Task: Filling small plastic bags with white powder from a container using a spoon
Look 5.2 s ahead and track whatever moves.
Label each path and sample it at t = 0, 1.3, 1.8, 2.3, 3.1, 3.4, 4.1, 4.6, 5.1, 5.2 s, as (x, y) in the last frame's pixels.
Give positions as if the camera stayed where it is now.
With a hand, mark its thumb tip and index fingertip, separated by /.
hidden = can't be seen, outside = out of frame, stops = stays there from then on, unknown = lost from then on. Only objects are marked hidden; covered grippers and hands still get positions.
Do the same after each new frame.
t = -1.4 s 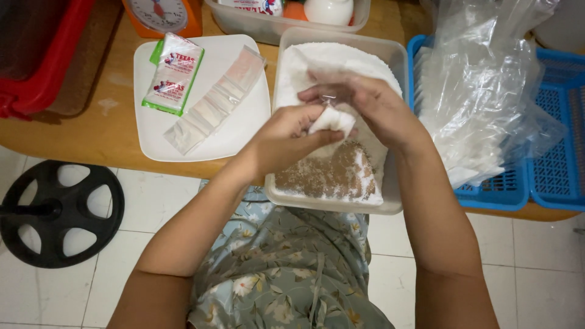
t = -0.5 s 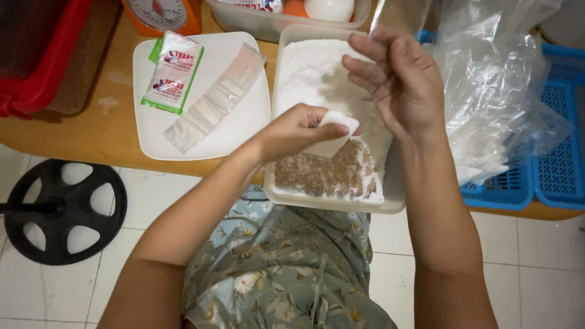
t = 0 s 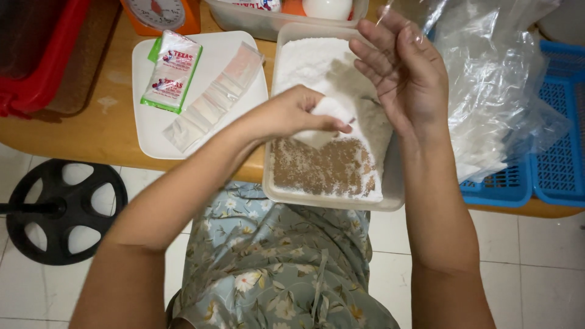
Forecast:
clear plastic bag of white powder: (333, 111) (288, 80) (295, 80) (281, 75) (343, 112) (353, 116) (364, 153) (346, 129) (338, 133) (338, 134)
right hand: (411, 31)/(386, 15) (334, 107)/(341, 102) (330, 108)/(337, 98) (330, 99)/(339, 84) (396, 60)/(388, 42) (372, 85)/(366, 48) (367, 66)/(352, 59) (328, 175)/(322, 165) (336, 169)/(328, 186) (342, 162)/(332, 185)

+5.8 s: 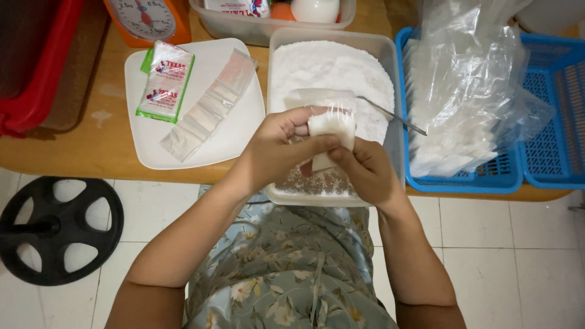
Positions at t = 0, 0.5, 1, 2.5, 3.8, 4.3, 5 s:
clear plastic bag of white powder: (333, 129) (336, 136) (339, 138) (337, 158) (336, 154) (335, 150) (338, 172)
left hand: (336, 138)/(343, 116) (335, 131)/(350, 110) (327, 107)/(356, 115) (323, 125)/(344, 147) (319, 117)/(351, 122) (319, 109)/(346, 109) (318, 141)/(347, 158)
right hand: (335, 154)/(325, 163) (329, 147)/(310, 161) (335, 148)/(325, 163) (340, 172)/(329, 167) (351, 158)/(326, 150) (362, 148)/(330, 169) (359, 182)/(333, 173)

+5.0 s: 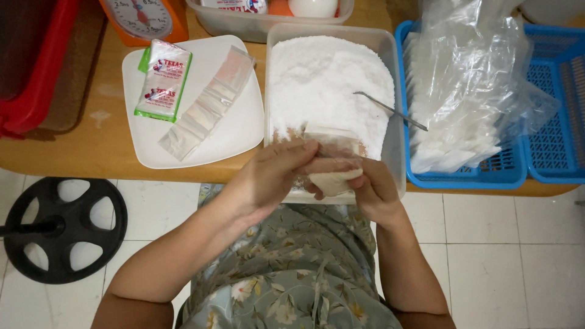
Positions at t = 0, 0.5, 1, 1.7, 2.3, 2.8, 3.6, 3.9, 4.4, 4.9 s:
clear plastic bag of white powder: (335, 171) (327, 153) (331, 155) (331, 151) (335, 148) (336, 150) (334, 162) (335, 167) (334, 161) (348, 127)
left hand: (313, 139)/(343, 157) (306, 118)/(338, 111) (327, 126)/(344, 150) (313, 124)/(332, 105) (327, 156)/(346, 128) (316, 146)/(336, 123) (326, 122)/(345, 147) (326, 134)/(343, 156) (333, 128)/(353, 147) (340, 150)/(354, 145)
right hand: (356, 180)/(331, 172) (336, 175)/(323, 169) (345, 164)/(321, 166) (338, 146)/(313, 158) (342, 152)/(329, 159) (345, 153)/(327, 150) (332, 168)/(317, 172) (330, 176)/(313, 174) (341, 179)/(328, 176) (376, 107)/(375, 96)

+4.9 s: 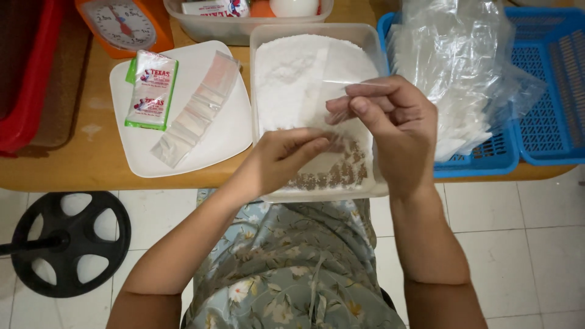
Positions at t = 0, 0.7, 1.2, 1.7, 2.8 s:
clear plastic bag of white powder: (331, 123) (491, 119) (497, 137) (491, 116) (486, 131)
left hand: (324, 147)/(338, 141) (291, 125)/(291, 105) (289, 122)/(288, 104) (291, 122)/(289, 106) (308, 116)/(297, 79)
right hand: (355, 102)/(354, 91) (578, 86)/(569, 79) (559, 105)/(566, 101) (533, 89)/(542, 84) (336, 122)/(345, 91)

